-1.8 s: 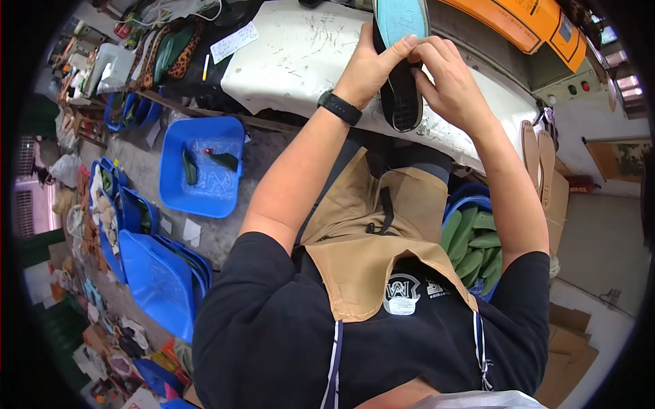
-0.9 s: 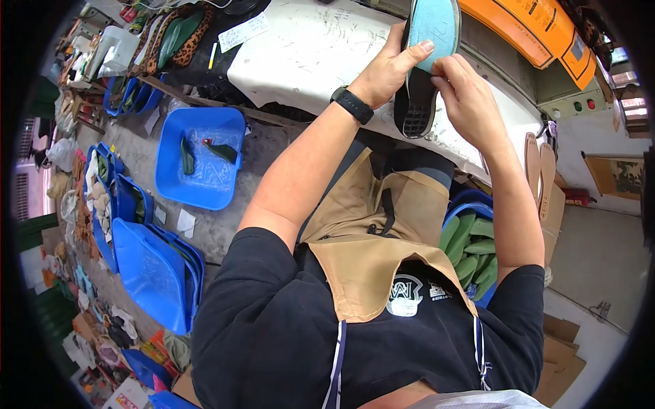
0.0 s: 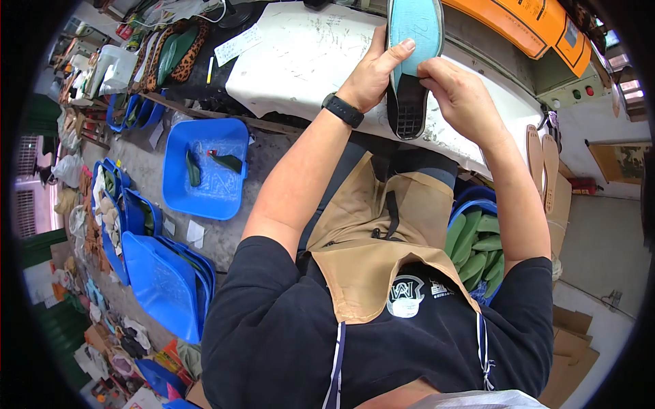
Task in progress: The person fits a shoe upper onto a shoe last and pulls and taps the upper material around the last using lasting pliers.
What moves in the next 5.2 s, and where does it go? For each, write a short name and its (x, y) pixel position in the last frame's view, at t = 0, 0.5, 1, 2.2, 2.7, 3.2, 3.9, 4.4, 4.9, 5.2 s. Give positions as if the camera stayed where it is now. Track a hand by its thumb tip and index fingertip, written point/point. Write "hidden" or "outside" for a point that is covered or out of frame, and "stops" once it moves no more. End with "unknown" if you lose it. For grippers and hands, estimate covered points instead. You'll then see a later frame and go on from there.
black shoe upper on green last with light blue insole: (411, 66) (415, 64) (415, 59) (402, 55) (408, 72) (412, 108) (362, 79) (289, 61) stops
left hand: (410, 45)/(407, 29) (415, 42)/(411, 30) (426, 59)/(409, 33) (407, 53)/(400, 32) (412, 71)/(409, 45) (410, 103)/(417, 83) (356, 78)/(360, 60) (296, 55)/(281, 43) unknown
right hand: (431, 84)/(425, 77) (429, 82)/(425, 76) (427, 74)/(427, 65) (435, 72)/(423, 62) (426, 73)/(416, 59) (434, 103)/(412, 102) (391, 94)/(379, 86) (448, 107)/(451, 96) (446, 119)/(449, 107) (452, 118)/(453, 109)

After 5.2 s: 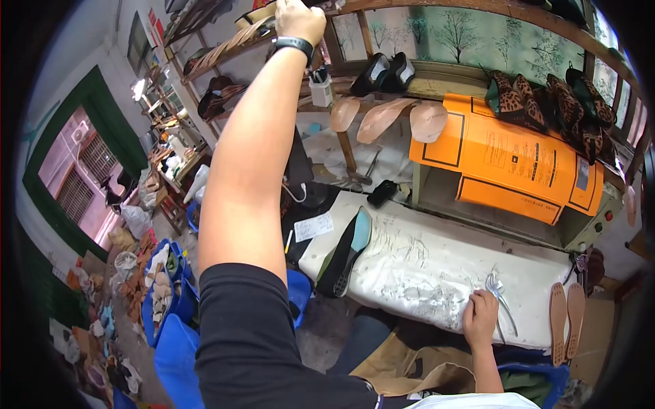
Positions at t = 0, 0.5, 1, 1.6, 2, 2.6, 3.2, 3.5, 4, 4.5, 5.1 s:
black shoe upper on green last with light blue insole: hidden outside (443, 255) (435, 274) (442, 267) (437, 270) (434, 275) (434, 271) (436, 262) (440, 264) (441, 266)
left hand: (311, 6)/outside (321, 1)/outside (420, 307)/(400, 277) (437, 283)/(437, 261) (427, 285)/(431, 249) (425, 299)/(421, 254) (437, 273)/(431, 245) (434, 268)/(434, 247) (434, 263)/(439, 245) (446, 274)/(441, 245) (442, 276)/(441, 247)
right hand: (471, 306)/(472, 299) (473, 305)/(474, 298) (470, 289)/(471, 250) (441, 298)/(456, 269) (446, 297)/(457, 271) (442, 297)/(439, 288) (438, 299)/(438, 286) (435, 294)/(437, 283) (439, 292)/(442, 279) (445, 296)/(444, 287) (442, 290)/(442, 285)

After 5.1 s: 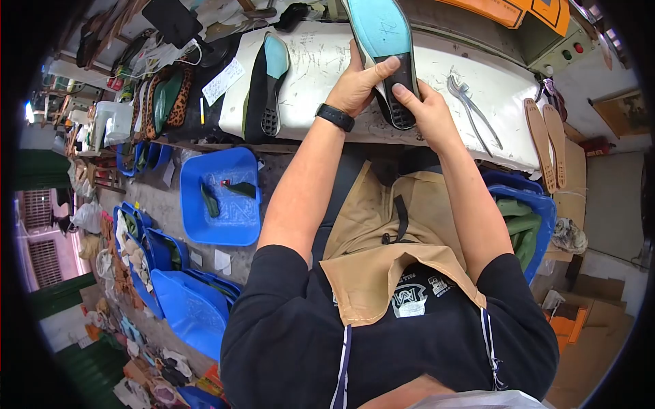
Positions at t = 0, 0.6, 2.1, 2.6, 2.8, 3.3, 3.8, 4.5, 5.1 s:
black shoe upper on green last with light blue insole: (388, 59) (373, 55) (382, 59) (392, 178) (394, 192) (394, 196) (395, 197) (388, 195) (388, 194)
left hand: (395, 67)/(381, 39) (376, 49)/(378, 43) (390, 60)/(384, 44) (393, 177)/(400, 165) (383, 200)/(399, 179) (387, 202)/(390, 172) (386, 205)/(390, 175) (376, 212)/(388, 186) (381, 216)/(385, 180)
right hand: (399, 88)/(396, 87) (393, 124)/(408, 88) (412, 98)/(401, 89) (409, 179)/(395, 167) (410, 201)/(395, 189) (410, 198)/(396, 190) (410, 197)/(397, 202) (402, 195)/(398, 198) (403, 201)/(393, 199)

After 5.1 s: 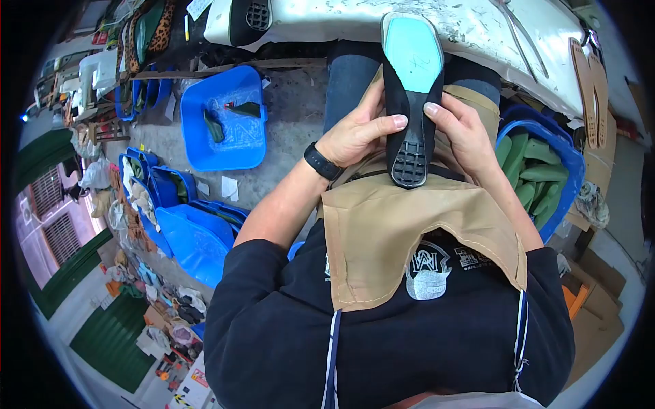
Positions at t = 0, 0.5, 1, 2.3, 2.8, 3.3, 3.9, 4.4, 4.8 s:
black shoe upper on green last with light blue insole: (411, 99) (415, 97) (413, 95) (412, 93) (410, 95) (405, 103) (401, 66) (397, 59) (377, 47)
left hand: (402, 124)/(408, 83) (399, 116)/(403, 75) (411, 112)/(397, 66) (403, 96)/(408, 74) (410, 103)/(402, 71) (409, 107)/(400, 68) (415, 58)/(390, 16) (400, 43)/(393, 17) (360, 37)/(397, 32)
right hand: (431, 111)/(417, 107) (437, 109)/(421, 105) (433, 103)/(419, 99) (444, 94)/(434, 108) (434, 98)/(430, 114) (429, 106)/(423, 114) (438, 68)/(420, 72) (439, 66)/(419, 65) (424, 63)/(409, 58)

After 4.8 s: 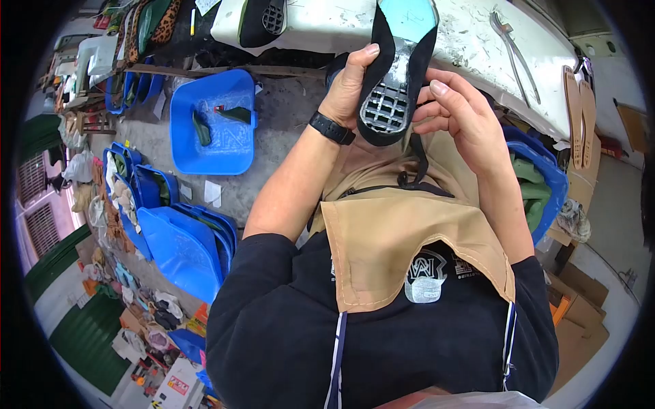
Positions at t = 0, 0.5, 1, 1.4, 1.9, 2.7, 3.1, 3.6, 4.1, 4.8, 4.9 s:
black shoe upper on green last with light blue insole: (262, 20) (262, 20) outside (369, 48) (377, 75) (362, 72) (363, 61) (369, 62) (368, 75) (370, 70) (370, 66)
black shoe upper on green last with light blue insole: (398, 66) (417, 34) (432, 5) stops
left hand: (380, 54)/(411, 53) (414, 17)/outside outside (355, 26)/(373, 16) (375, 68)/(375, 29) (334, 49)/(378, 48) (333, 42)/(367, 35) (345, 44)/(377, 33) (369, 75)/(383, 59) (377, 73)/(379, 51) (368, 62)/(374, 44)
right hand: (437, 86)/(420, 79) (433, 70)/(442, 41) (411, 28)/(415, 4) (398, 35)/(383, 48) (401, 69)/(394, 81) (389, 63)/(379, 67) (399, 66)/(386, 60) (403, 67)/(397, 56) (396, 81)/(400, 63) (402, 79)/(399, 63) (405, 77)/(397, 63)

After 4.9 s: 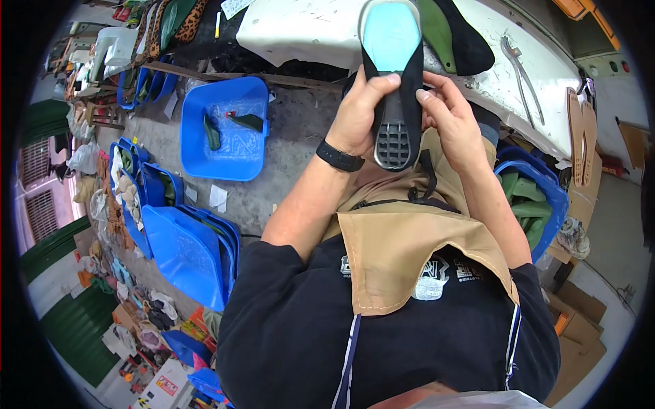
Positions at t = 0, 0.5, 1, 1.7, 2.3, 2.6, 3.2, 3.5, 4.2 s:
black shoe upper on green last with light blue insole: (394, 84) (384, 73) (379, 71) (379, 74) (373, 71) (373, 72) (370, 71) (324, 7) outside
left hand: (392, 79)/(397, 63) (381, 52)/(372, 42) (376, 53)/(366, 45) (373, 50)/(371, 48) (359, 50)/(370, 52) (357, 51)/(370, 53) (347, 48)/(366, 56) outside outside
right hand: (424, 96)/(416, 82) (422, 94)/(404, 91) (419, 99)/(404, 93) (421, 95)/(404, 85) (416, 99)/(399, 85) (414, 102)/(399, 86) (413, 106)/(397, 90) (474, 94)/(460, 81) (521, 88)/(532, 80)

